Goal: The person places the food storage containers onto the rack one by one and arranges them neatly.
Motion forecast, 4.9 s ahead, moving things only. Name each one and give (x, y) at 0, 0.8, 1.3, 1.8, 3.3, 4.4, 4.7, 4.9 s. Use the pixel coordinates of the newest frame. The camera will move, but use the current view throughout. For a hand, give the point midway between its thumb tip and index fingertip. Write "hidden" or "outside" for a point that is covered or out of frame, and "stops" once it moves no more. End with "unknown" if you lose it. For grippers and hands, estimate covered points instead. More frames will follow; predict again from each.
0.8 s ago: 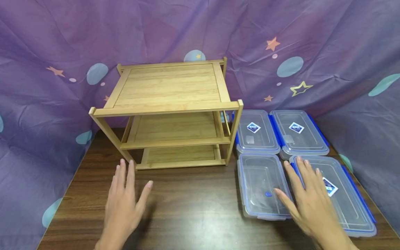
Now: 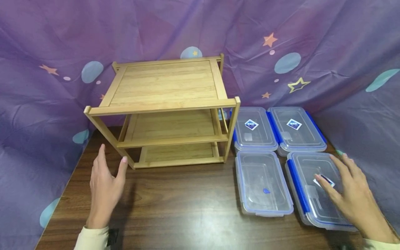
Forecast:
large clear container with blue clips: (326, 191) (326, 191) (326, 191) (326, 192) (336, 175) (302, 128) (291, 108) (282, 95)
left hand: (122, 150) (122, 140) (128, 137) stops
right hand: (326, 164) (340, 172) (341, 174) (343, 174) (364, 169) (333, 120) (322, 99) (312, 84)

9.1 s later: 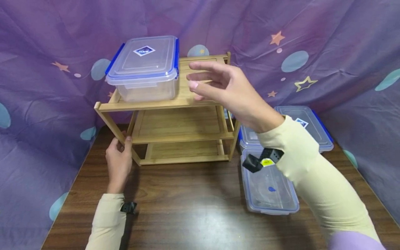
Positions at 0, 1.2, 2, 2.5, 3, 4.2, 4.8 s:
clear container with blue lid vent: (269, 185) (269, 185) (269, 185) (270, 182) (270, 182) (272, 185) (281, 175)
right hand: (197, 77) (298, 159) (293, 169) (288, 169) (286, 168) (292, 172) (304, 165)

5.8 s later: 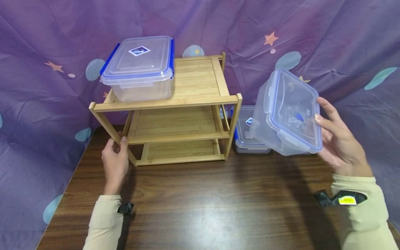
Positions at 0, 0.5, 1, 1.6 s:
clear container with blue lid vent: (287, 113) (285, 91) (264, 68) (230, 64)
right hand: (320, 110) (317, 85) (293, 59) (257, 47)

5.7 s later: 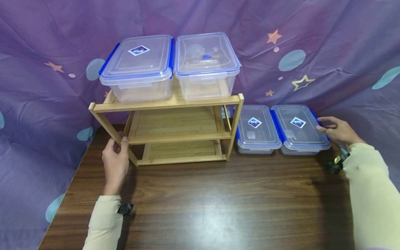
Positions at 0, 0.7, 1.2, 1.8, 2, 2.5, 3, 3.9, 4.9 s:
shallow clear container with blue clips: (300, 129) (300, 129) (302, 130) (306, 132) (307, 132) (312, 124) (311, 118) (288, 143) (265, 180)
right hand: (321, 123) (318, 124) (319, 124) (323, 126) (325, 126) (334, 120) (336, 118) (313, 143) (294, 171)

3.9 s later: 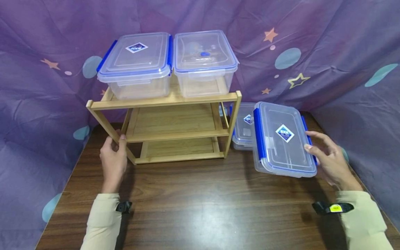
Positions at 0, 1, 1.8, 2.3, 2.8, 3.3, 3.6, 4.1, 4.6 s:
shallow clear container with blue clips: (284, 140) (262, 176) (211, 174) (180, 162) (166, 150) (163, 144) (162, 140) (160, 137) (159, 136)
right hand: (308, 139) (290, 167) (241, 159) (212, 149) (196, 138) (190, 133) (188, 127) (185, 122) (183, 130)

